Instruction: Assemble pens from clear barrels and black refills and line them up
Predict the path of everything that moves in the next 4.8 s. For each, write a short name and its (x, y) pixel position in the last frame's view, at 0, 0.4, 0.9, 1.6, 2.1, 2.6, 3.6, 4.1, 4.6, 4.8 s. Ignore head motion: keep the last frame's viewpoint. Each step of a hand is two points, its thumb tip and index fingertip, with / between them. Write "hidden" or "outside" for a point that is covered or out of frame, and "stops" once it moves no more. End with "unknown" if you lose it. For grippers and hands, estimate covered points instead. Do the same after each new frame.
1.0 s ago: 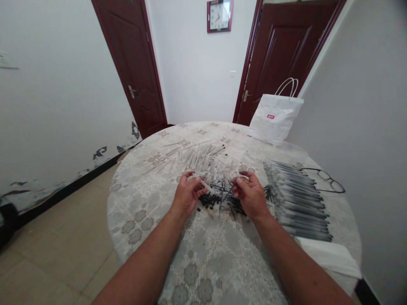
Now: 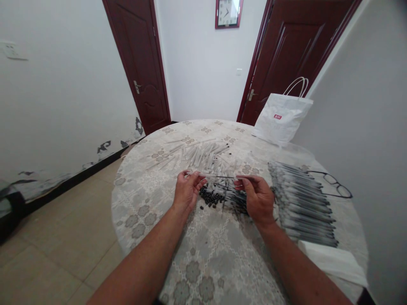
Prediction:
clear pen barrel: (197, 175) (211, 183) (201, 181) (205, 179) (208, 181) stops
left hand: (199, 173)/(190, 172) (215, 182)/(215, 184) (201, 173)/(200, 177) (208, 176)/(207, 178) (212, 179)/(210, 179) (214, 180)/(212, 180) stops
right hand: (243, 181)/(243, 179) (223, 196)/(224, 195) (217, 206)/(216, 207) (226, 189)/(225, 185) (226, 188)/(225, 185) (225, 188)/(224, 186) (229, 189)/(228, 184) (231, 188)/(228, 195) (231, 189)/(229, 198) (229, 192)/(228, 189)

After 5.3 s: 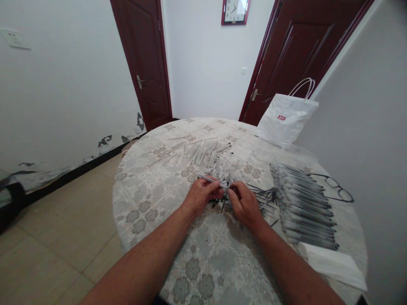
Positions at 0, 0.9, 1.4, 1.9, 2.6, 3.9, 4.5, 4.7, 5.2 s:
clear pen barrel: (213, 184) (218, 180) (238, 173) (222, 178) (218, 181) (222, 187) (305, 174) (306, 174) hidden
left hand: (220, 182)/(218, 182) (206, 172)/(206, 173) (212, 191)/(214, 189) (204, 174)/(204, 173) (205, 172)/(203, 171) (218, 180)/(218, 177) (210, 177)/(208, 176) (209, 178)/(208, 177) (208, 184)/(209, 183)
right hand: (231, 191)/(229, 192) (235, 187)/(233, 188) (249, 181)/(246, 176) (238, 188)/(235, 183) (232, 191)/(228, 186) (231, 196)/(230, 197) (310, 179)/(307, 177) (313, 180)/(308, 177) (267, 186)/(262, 183)

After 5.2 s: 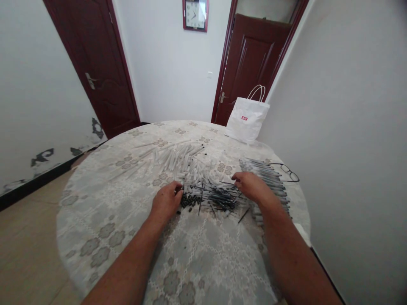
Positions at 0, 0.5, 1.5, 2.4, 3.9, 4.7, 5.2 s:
left hand: (182, 191)/(184, 188) (184, 191)/(185, 190) (191, 188)/(191, 187) (186, 196)/(184, 193) (177, 171)/(173, 165) (177, 194)/(173, 191) (166, 193)/(174, 186)
right hand: (237, 181)/(233, 180) (223, 188)/(220, 187) (202, 193)/(199, 190) (200, 195)/(196, 195) stops

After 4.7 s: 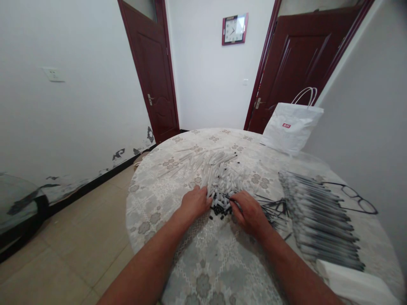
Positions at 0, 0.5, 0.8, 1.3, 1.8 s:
clear pen barrel: (209, 190) (203, 190) (202, 189) (192, 181) (215, 188)
black pen refill: (236, 203) (238, 202) (237, 202) (236, 194) (235, 191)
left hand: (210, 197)/(206, 194) (201, 195)/(207, 189) (202, 192)/(207, 188) (194, 179)/(198, 176) (222, 186)/(226, 187)
right hand: (232, 204)/(229, 203) (233, 202)/(231, 201) (234, 202)/(231, 200) (237, 199)/(234, 196) (236, 198)/(233, 196)

